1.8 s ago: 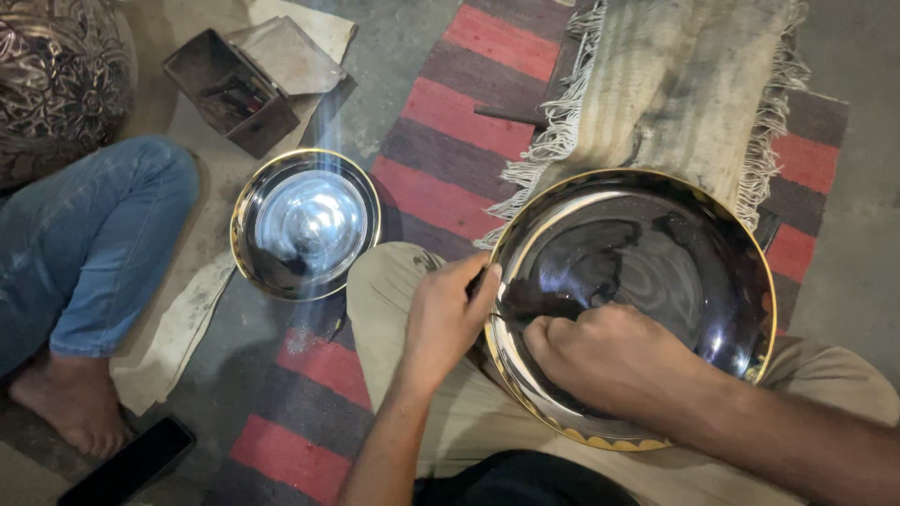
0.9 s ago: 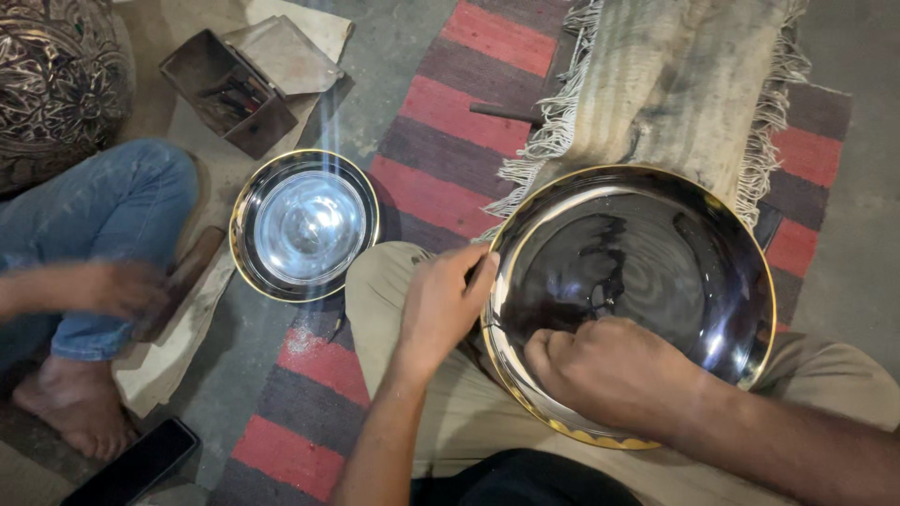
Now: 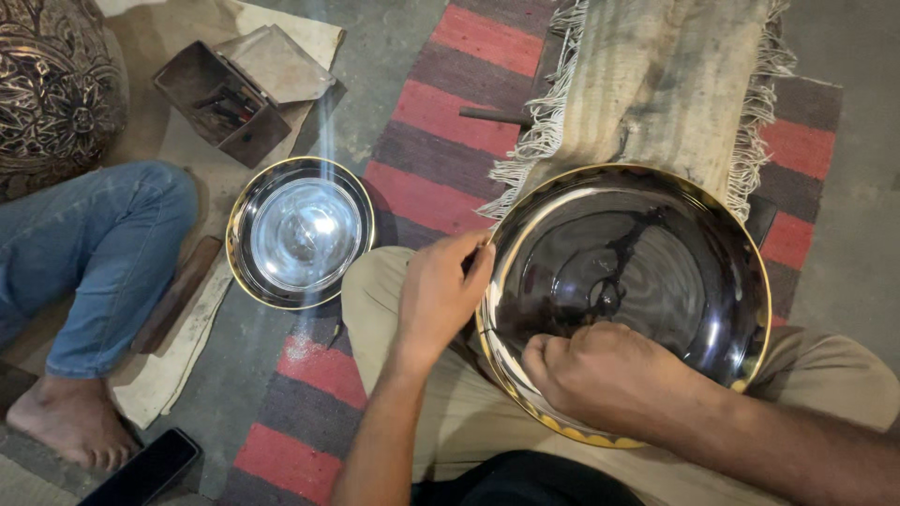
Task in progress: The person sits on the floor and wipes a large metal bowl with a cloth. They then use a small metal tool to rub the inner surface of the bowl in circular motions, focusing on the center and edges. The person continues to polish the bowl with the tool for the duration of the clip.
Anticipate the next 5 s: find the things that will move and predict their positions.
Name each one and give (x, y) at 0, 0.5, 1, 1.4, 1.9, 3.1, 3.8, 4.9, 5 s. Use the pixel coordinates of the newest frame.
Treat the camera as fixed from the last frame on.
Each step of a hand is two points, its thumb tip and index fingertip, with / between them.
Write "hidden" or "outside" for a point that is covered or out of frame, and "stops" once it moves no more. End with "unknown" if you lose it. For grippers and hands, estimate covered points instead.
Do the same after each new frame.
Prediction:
thin dark metal scraping tool: (520, 347) (516, 324) (524, 359) (522, 346) (557, 287) (528, 309) (526, 309) (528, 335) (525, 333)
left hand: (492, 245)/(490, 234) (501, 226)/(493, 208) (508, 220)/(506, 215) (531, 191)/(526, 180) (487, 262)/(478, 226) (483, 284)/(493, 268) (491, 284)/(494, 269) (493, 246)/(489, 236) (486, 270)/(483, 262)
right hand: (566, 369)/(552, 342) (554, 360)/(545, 331) (571, 381)/(559, 350) (568, 366)/(561, 344) (593, 316)/(585, 294) (565, 339)/(558, 320) (566, 340)/(555, 317) (567, 363)/(562, 348) (565, 363)/(562, 349)

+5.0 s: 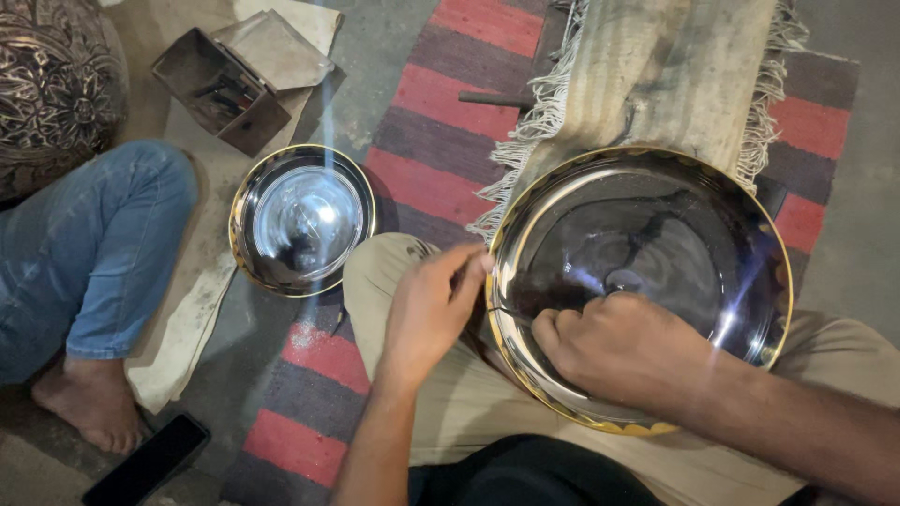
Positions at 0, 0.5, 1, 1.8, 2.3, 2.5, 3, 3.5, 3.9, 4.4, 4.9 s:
thin dark metal scraping tool: (529, 319) (535, 336) (531, 325) (533, 336) (531, 346) (526, 341) (522, 325) (533, 357) (529, 342) (581, 254) (667, 325)
left hand: (489, 257)/(486, 248) (510, 207)/(506, 208) (496, 256)/(491, 246) (525, 187)/(518, 179) (514, 208)/(509, 207) (560, 167)/(556, 160) (497, 248)/(490, 233) (533, 186)/(530, 176) (505, 208)/(499, 199) (475, 203)/(477, 188) (562, 341)/(538, 261)
right hand: (570, 349)/(566, 335) (578, 361)/(567, 340) (572, 352)/(570, 340) (578, 356)/(571, 340) (578, 366)/(569, 343) (571, 366)/(565, 344) (566, 356)/(566, 343) (581, 374)/(566, 347) (576, 365)/(553, 331) (618, 303)/(599, 248) (742, 324)/(753, 272)

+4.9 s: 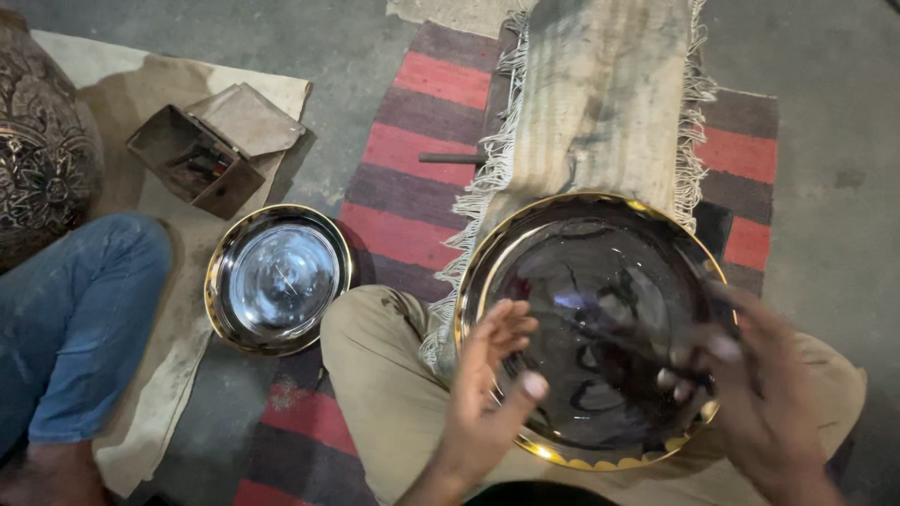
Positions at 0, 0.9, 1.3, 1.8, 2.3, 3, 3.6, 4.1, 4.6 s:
thin dark metal scraping tool: (640, 351) (650, 369) (609, 366) (598, 346) (595, 345) (634, 378) (626, 362) (536, 290) (527, 290)
left hand: (539, 378)/(509, 300) (680, 483)/(676, 417) (618, 485)/(614, 315) (607, 418)/(585, 338) (607, 422)/(587, 340) (585, 362)/(556, 299) (596, 354)/(563, 294) (451, 291)/(431, 261) (472, 285)/(474, 267)
right hand: (707, 344)/(709, 294) (586, 453)/(624, 355) (558, 428)/(600, 336) (565, 395)/(604, 319) (560, 397)/(598, 318) (646, 408)/(701, 320) (629, 405)/(645, 309) (565, 320)/(558, 298) (562, 318)/(555, 302)

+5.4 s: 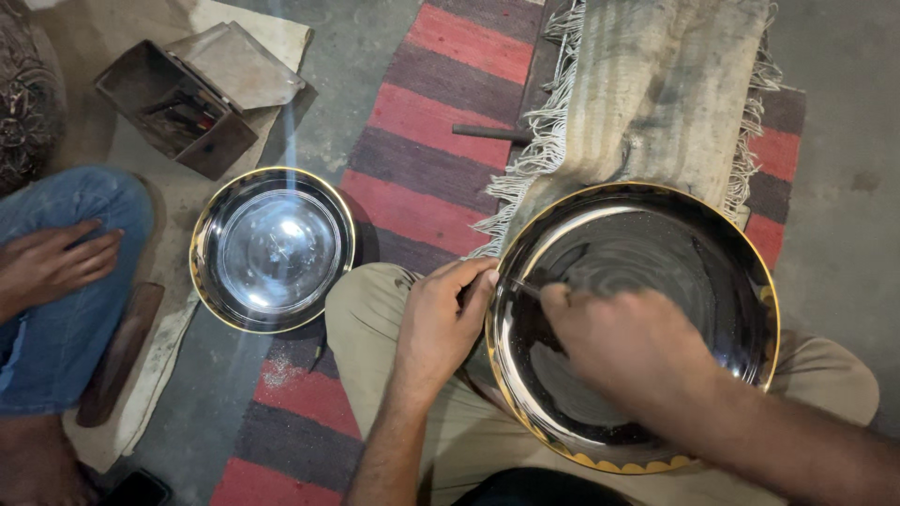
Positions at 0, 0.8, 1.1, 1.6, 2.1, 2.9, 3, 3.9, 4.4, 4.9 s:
thin dark metal scraping tool: (537, 294) (533, 330) (534, 304) (531, 366) (520, 338) (514, 325) (512, 324) (529, 367) (528, 366) (524, 360)
left hand: (494, 272)/(493, 258) (495, 273)/(496, 257) (488, 295)/(487, 276) (495, 265)/(490, 256) (485, 308)/(480, 293) (488, 243)/(484, 232) (479, 284)/(476, 271) (499, 238)/(494, 229) (486, 279)/(479, 277) (532, 195)/(528, 185)
right hand: (575, 324)/(566, 301) (568, 368)/(552, 332) (570, 344)/(563, 322) (576, 400)/(553, 362) (562, 370)/(554, 347) (550, 356)/(551, 343) (551, 353)/(550, 340) (571, 392)/(548, 355) (572, 394)/(554, 361) (565, 387)/(551, 357)

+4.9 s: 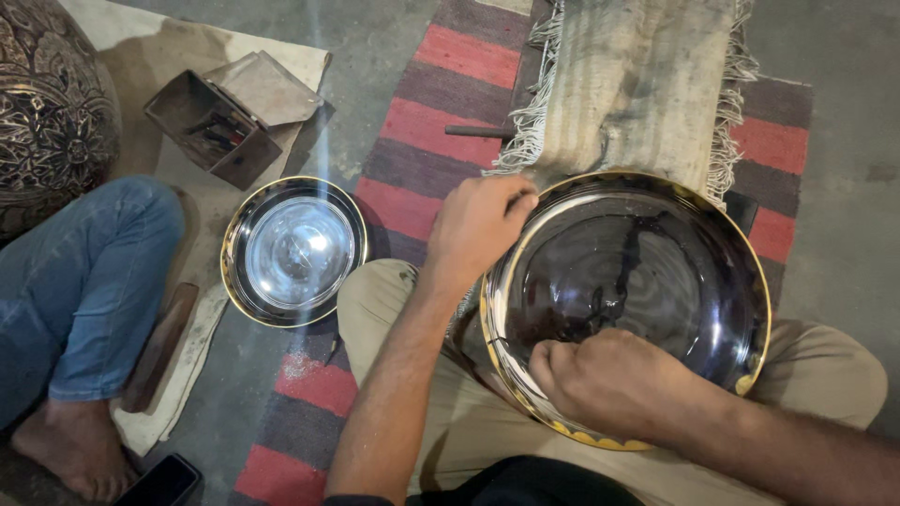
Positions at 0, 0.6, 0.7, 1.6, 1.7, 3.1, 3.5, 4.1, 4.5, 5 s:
thin dark metal scraping tool: (527, 353) (524, 365) (520, 363) (523, 357) (524, 355) (568, 277) (553, 306) (526, 324) (529, 344) (535, 366)
left hand: (531, 192)/(527, 184) (487, 261)/(481, 255) (498, 235)/(492, 231) (492, 258)/(484, 260) (508, 228)/(500, 232) (489, 285)/(486, 261) (494, 284)/(491, 257) (491, 285)/(489, 259) (491, 280)/(490, 258) (490, 278)/(488, 260)
right hand: (568, 379)/(554, 350) (561, 388)/(550, 356) (556, 390)/(547, 358) (566, 382)/(547, 348) (566, 384)/(547, 346) (592, 322)/(588, 274) (580, 349)/(570, 312) (566, 357)/(557, 336) (574, 377)/(554, 339) (582, 389)/(570, 363)

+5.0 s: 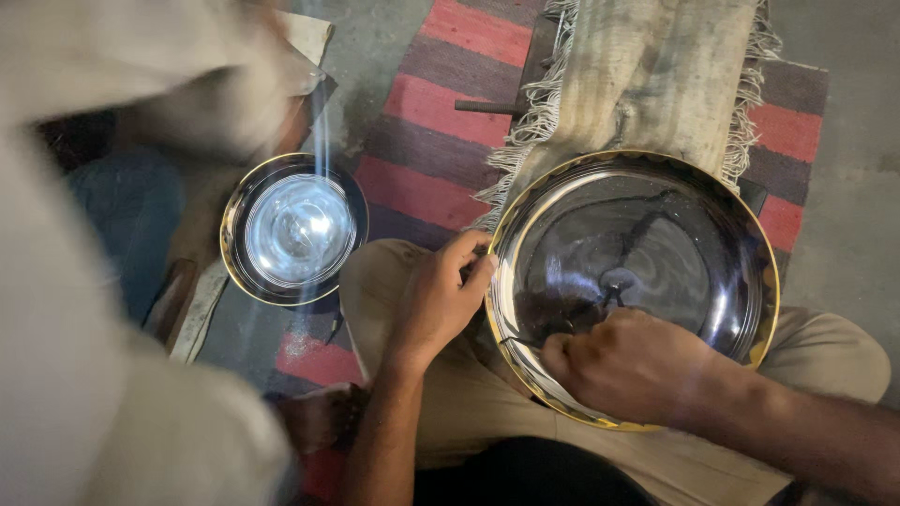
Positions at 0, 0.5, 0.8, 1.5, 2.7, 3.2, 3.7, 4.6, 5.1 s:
left hand: (494, 260)/(493, 242) (491, 278)/(490, 263) (491, 284)/(491, 274) (495, 274)/(496, 270) (510, 215)/(512, 196) (549, 177)/(551, 162) (482, 264)/(471, 239) (495, 253)/(491, 233) (520, 202)/(521, 190)
right hand: (584, 373)/(572, 347) (575, 371)/(573, 353) (572, 367)/(560, 351) (553, 374)/(557, 356) (569, 370)/(563, 353) (571, 366)/(560, 352) (567, 374)/(550, 355) (575, 370)/(552, 347) (576, 372)/(557, 350)

